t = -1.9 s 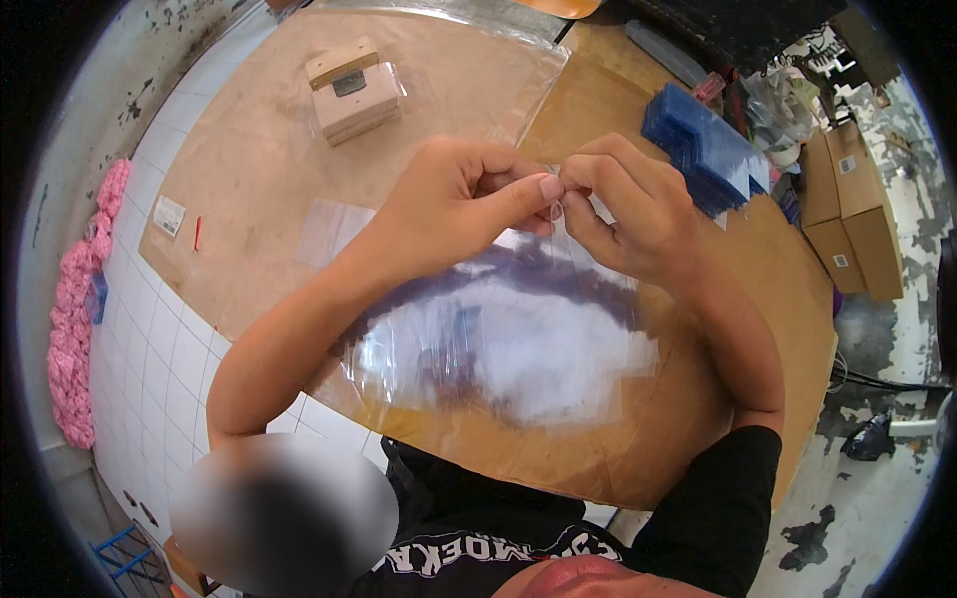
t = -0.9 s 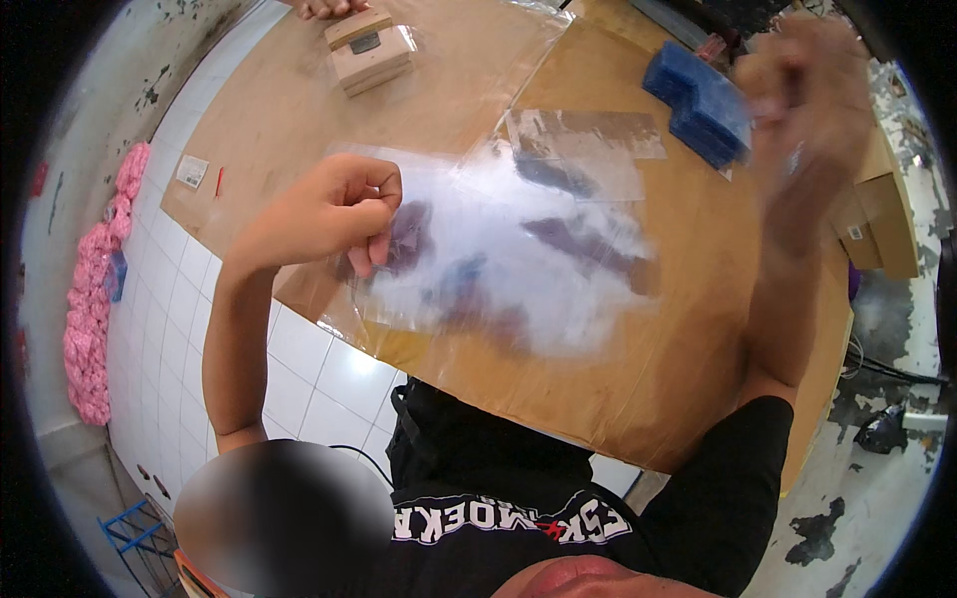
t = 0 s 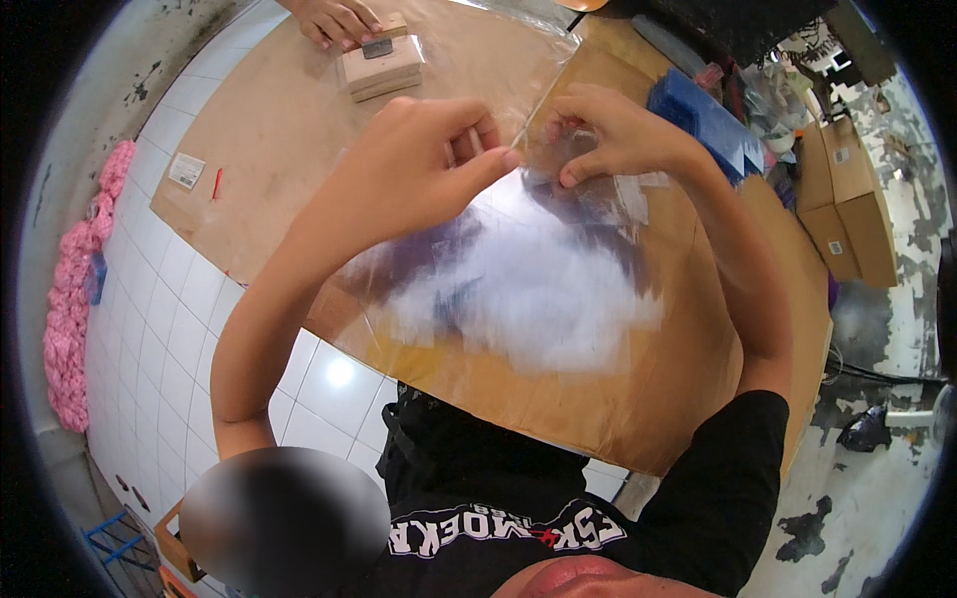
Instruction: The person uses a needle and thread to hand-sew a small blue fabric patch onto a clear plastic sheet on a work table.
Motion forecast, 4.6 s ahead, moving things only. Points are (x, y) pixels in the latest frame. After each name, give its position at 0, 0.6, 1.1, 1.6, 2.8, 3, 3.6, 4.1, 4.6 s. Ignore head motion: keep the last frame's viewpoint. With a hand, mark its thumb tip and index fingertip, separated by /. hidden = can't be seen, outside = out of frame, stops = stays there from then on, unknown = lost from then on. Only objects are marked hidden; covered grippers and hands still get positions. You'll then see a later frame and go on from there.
left hand: (509, 157)/(486, 151) (562, 140)/(568, 144) (552, 136)/(563, 142) (557, 137)/(567, 139) (550, 149)/(559, 161) (551, 150)/(558, 163) (552, 154)/(557, 163) (554, 156)/(558, 165) (554, 139)/(565, 145)
right hand: (568, 169)/(552, 132) (578, 136)/(573, 117) (573, 143)/(574, 116) (574, 141)/(576, 126) (569, 158)/(580, 152) (572, 167)/(577, 158) (570, 162)/(576, 154) (567, 167)/(575, 155) (579, 142)/(585, 133)

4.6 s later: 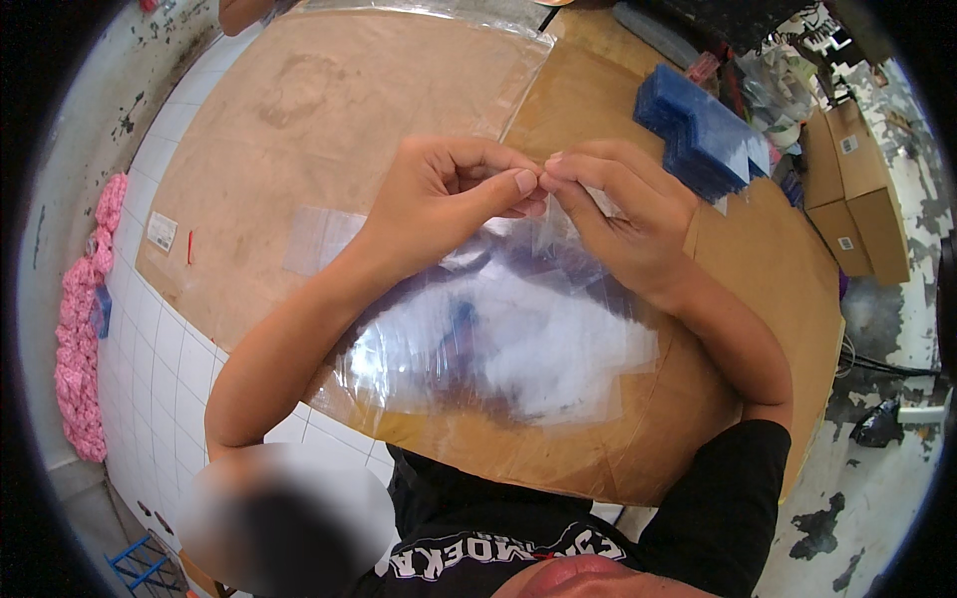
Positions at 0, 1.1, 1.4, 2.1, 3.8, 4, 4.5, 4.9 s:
clear plastic sheet: (571, 217) (578, 216) (578, 217) (494, 184) (484, 252) (406, 176) (370, 128) (363, 109)
left hand: (525, 177)/(541, 179) (531, 181)/(543, 178) (530, 182)/(545, 177) (490, 127)/(481, 99) (436, 222)/(431, 215) (331, 148)/(338, 162) (309, 118)/(309, 142) (300, 103)/(304, 127)
right hand: (555, 177)/(560, 169) (552, 181)/(561, 177) (554, 185)/(563, 182) (533, 327)/(504, 265) (543, 195)/(536, 165) (483, 95)/(490, 102) (427, 68)/(442, 81) (420, 54)/(433, 71)

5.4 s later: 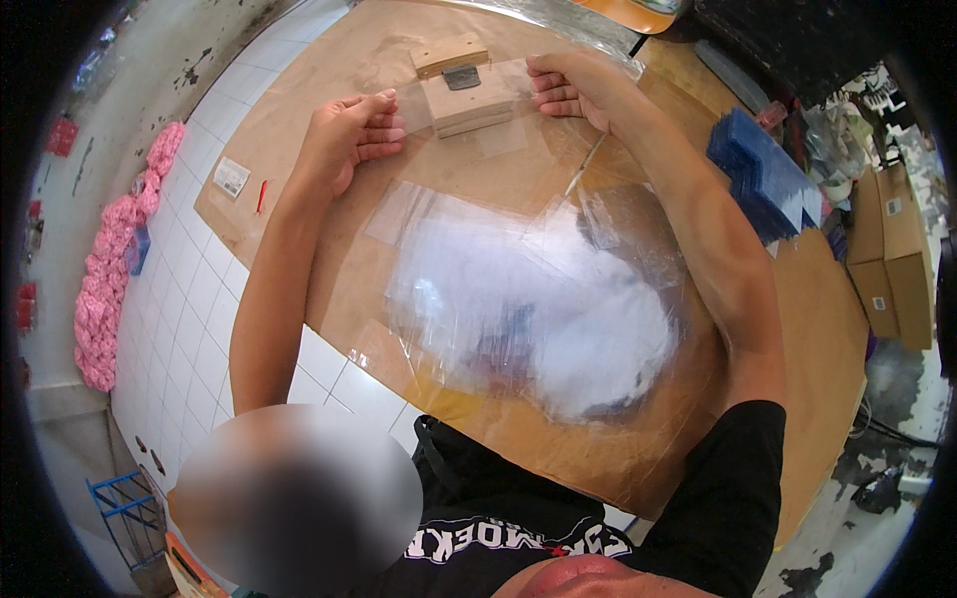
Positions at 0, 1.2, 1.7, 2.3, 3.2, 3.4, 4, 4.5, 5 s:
clear plastic sheet: hidden hidden hidden (642, 224) (683, 319) (680, 341) (696, 339) stops
left hand: (391, 89)/(394, 108) (387, 87)/(392, 106) (361, 73)/(369, 86) (501, 176)/(495, 174) (683, 297)/(686, 288) (682, 303)/(688, 303) (663, 329)/(679, 318) (655, 334)/(673, 323) (663, 334)/(680, 322)
right hand: (526, 58)/(534, 74) (533, 59)/(537, 72) (552, 41)/(556, 50) (633, 244)/(609, 165) (706, 284)/(710, 265) (704, 299)/(703, 283) (694, 331)/(701, 314) (699, 357)/(698, 327) (689, 344)/(697, 324)

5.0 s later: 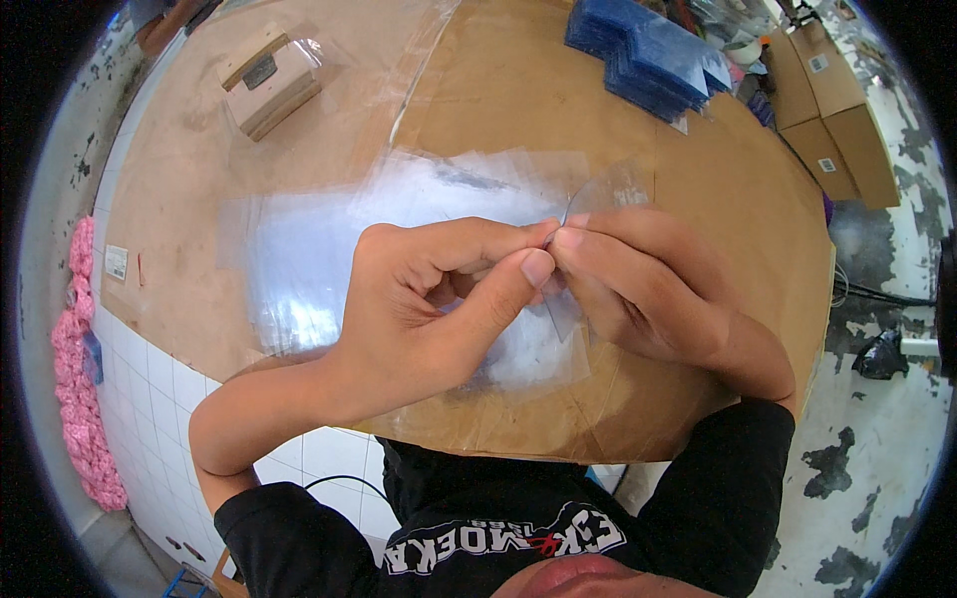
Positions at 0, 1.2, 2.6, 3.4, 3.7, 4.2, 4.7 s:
left hand: (529, 267)/(555, 243) (534, 264)/(545, 238) (531, 269)/(550, 241) (532, 267)/(551, 244) (531, 269)/(551, 245) (520, 242)/(541, 251) (519, 243)/(538, 256)
right hand: (577, 267)/(567, 241) (556, 240)/(568, 231) (573, 274)/(565, 252) (578, 270)/(566, 245) (569, 262)/(567, 248) (569, 274)/(567, 258) (565, 280)/(566, 258)

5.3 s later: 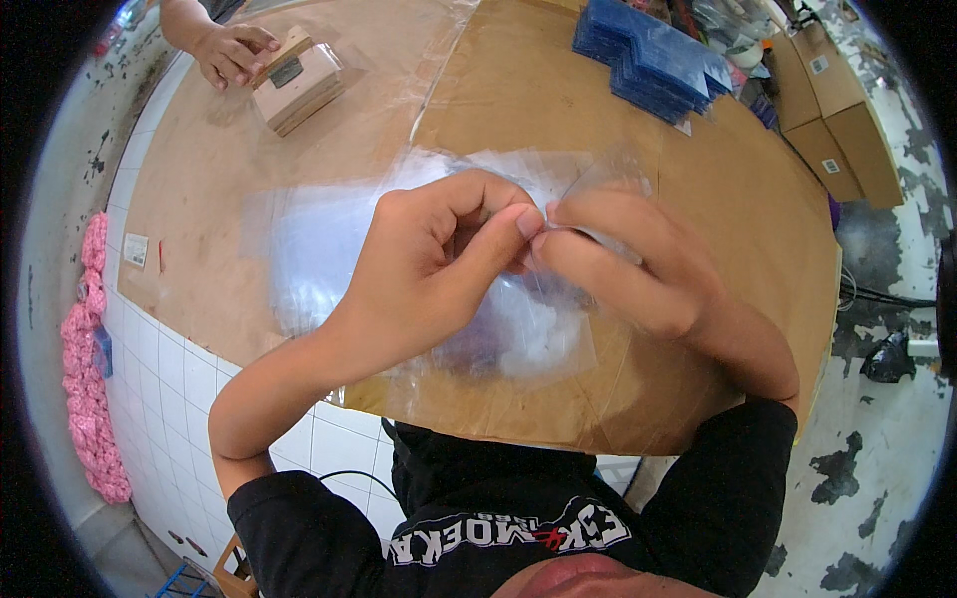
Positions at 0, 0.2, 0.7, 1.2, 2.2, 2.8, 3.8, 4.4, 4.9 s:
clear plastic sheet: (576, 236) (524, 199) (482, 162) (476, 144) (496, 138) (486, 157) (506, 203) (500, 204) (499, 208)
thin transparent protective film: (583, 232) (601, 192) (738, 199) hidden hidden hidden hidden hidden hidden
left hand: (523, 214)/(527, 227) (454, 141)/(464, 164) (423, 101)/(414, 118) (432, 106)/(434, 121) (427, 110)/(433, 103) (448, 117)/(470, 117) (473, 211)/(494, 201) (480, 226)/(494, 220) (480, 224)/(494, 218)
right hand: (567, 265)/(549, 234) (639, 159)/(645, 148) (825, 99)/(804, 80) (459, 164)/(445, 106) unknown

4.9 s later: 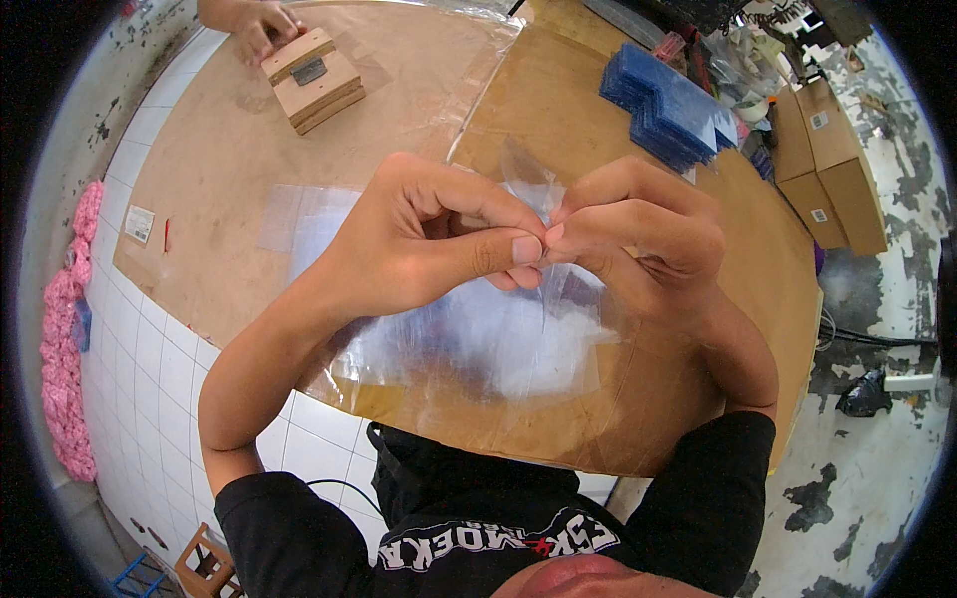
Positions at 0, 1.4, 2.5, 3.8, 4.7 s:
clear plastic sheet: (550, 239) (497, 236) (347, 130) (324, 88) (323, 88)
thin transparent protective film: (556, 239) (641, 140) hidden hidden hidden
left hand: (533, 251)/(544, 247) (460, 181)/(459, 202) (273, 119)/(282, 140) (252, 101)/(263, 124) (251, 109)/(260, 123)
right hand: (561, 243)/(557, 237) (759, 127)/(735, 131) (385, 62)/(399, 76) (376, 31)/(384, 43) (384, 39)/(386, 43)

